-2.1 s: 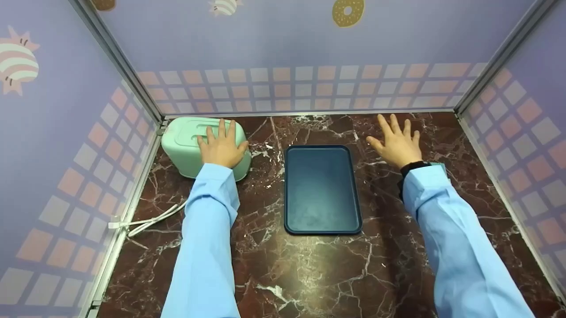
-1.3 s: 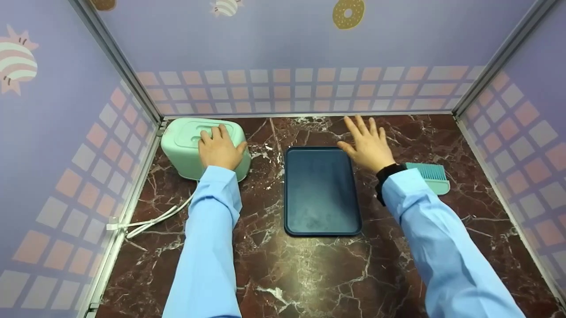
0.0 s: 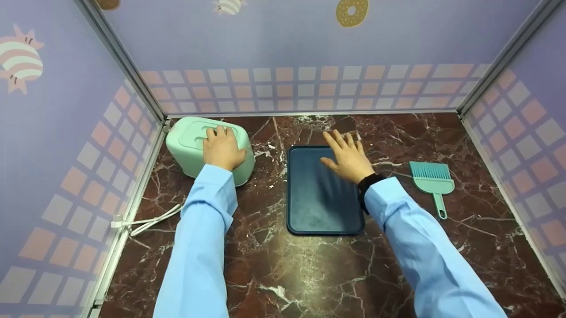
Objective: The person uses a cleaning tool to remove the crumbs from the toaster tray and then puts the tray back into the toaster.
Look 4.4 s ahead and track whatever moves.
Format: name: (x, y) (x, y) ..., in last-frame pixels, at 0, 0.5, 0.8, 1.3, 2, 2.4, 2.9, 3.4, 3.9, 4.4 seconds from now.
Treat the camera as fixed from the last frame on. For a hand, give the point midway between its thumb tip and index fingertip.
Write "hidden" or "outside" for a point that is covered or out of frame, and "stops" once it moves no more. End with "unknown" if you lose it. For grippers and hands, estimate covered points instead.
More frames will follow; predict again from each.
mint green toaster: (210, 151) (210, 152) (210, 152) (210, 152) (215, 155) (216, 157) (216, 157) (216, 158) (220, 159) (222, 159)
left hand: (234, 136) (235, 138) (235, 138) (235, 138) (241, 144) (243, 145) (243, 145) (243, 146) (248, 147) (251, 147)
right hand: (319, 143) (301, 153) (287, 153) (272, 161) (268, 172) (269, 171) (265, 171) (258, 172) (259, 175) (262, 176)

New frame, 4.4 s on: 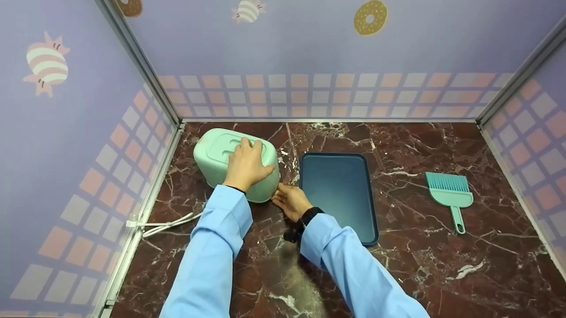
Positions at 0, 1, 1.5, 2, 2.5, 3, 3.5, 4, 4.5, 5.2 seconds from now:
right hand: (274, 182) (271, 181) (272, 182) (273, 182) (275, 184) (274, 185) (283, 187) (285, 188) (291, 189) (295, 191)

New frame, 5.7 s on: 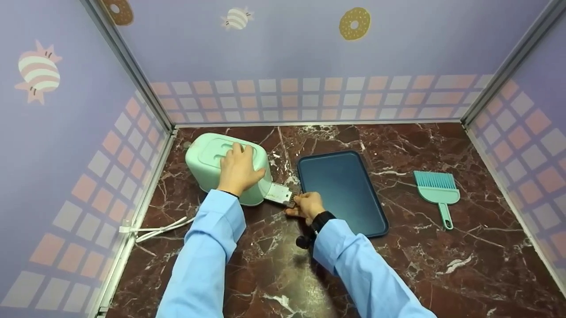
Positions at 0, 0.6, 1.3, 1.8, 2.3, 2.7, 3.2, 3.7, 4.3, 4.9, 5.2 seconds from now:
metal crumb tray: (279, 193) (282, 194) (286, 194) (289, 194) (294, 194) (301, 192) (315, 188) (324, 184) stops
left hand: (255, 158) (255, 157) (255, 158) (255, 159) (256, 159) (255, 159) (255, 156) (272, 161) (326, 205) (339, 196) (337, 197)
right hand: (292, 194) (296, 194) (304, 195) (310, 195) (315, 196) (322, 194) (337, 191) (345, 189) (348, 189) (345, 191) (343, 191)

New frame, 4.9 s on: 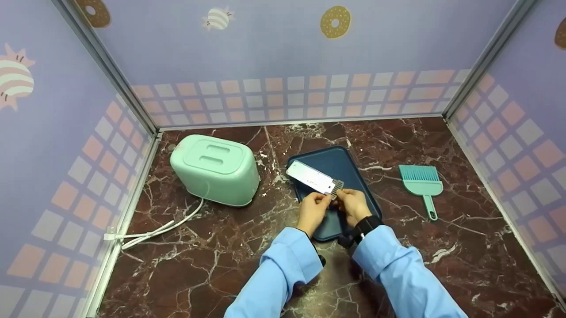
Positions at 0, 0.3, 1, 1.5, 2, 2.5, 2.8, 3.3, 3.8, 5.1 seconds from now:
metal crumb tray: (314, 178) (313, 177) (315, 176) (320, 180) (325, 179) (330, 181) (330, 182) (329, 185) stops
left hand: (326, 193) (325, 194) (324, 196) (322, 200) (317, 195) (311, 189) (311, 192) (307, 192) (301, 189) (303, 188)
right hand: (332, 187) (330, 188) (329, 193) (337, 188) (331, 194) (322, 199) (319, 199) (316, 202) (356, 187) (427, 189)

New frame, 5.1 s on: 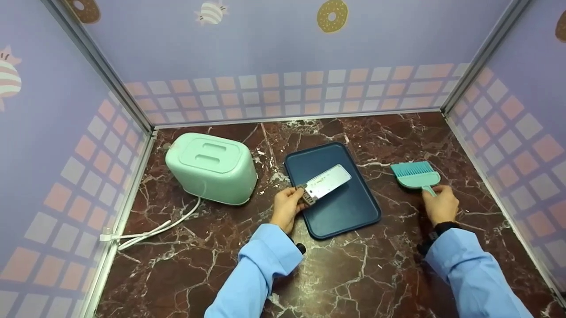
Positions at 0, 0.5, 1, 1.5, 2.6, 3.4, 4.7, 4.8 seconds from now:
teal hand brush: (418, 178) (419, 175) (418, 183) (417, 183) (343, 155) (335, 165) (366, 151) (359, 150)
right hand: (426, 185) (431, 165) (421, 164) (421, 166) (352, 136) (343, 145) (376, 136) (370, 134)

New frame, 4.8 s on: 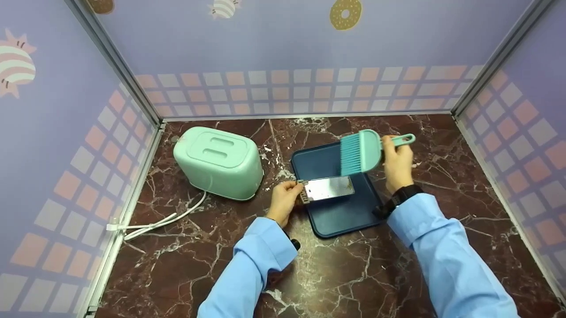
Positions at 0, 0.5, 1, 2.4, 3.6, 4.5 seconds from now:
teal hand brush: (368, 150) (332, 167) (346, 175) (358, 157) (354, 176) (370, 171)
right hand: (380, 134) (343, 147) (354, 155) (370, 140) (363, 158) (380, 154)

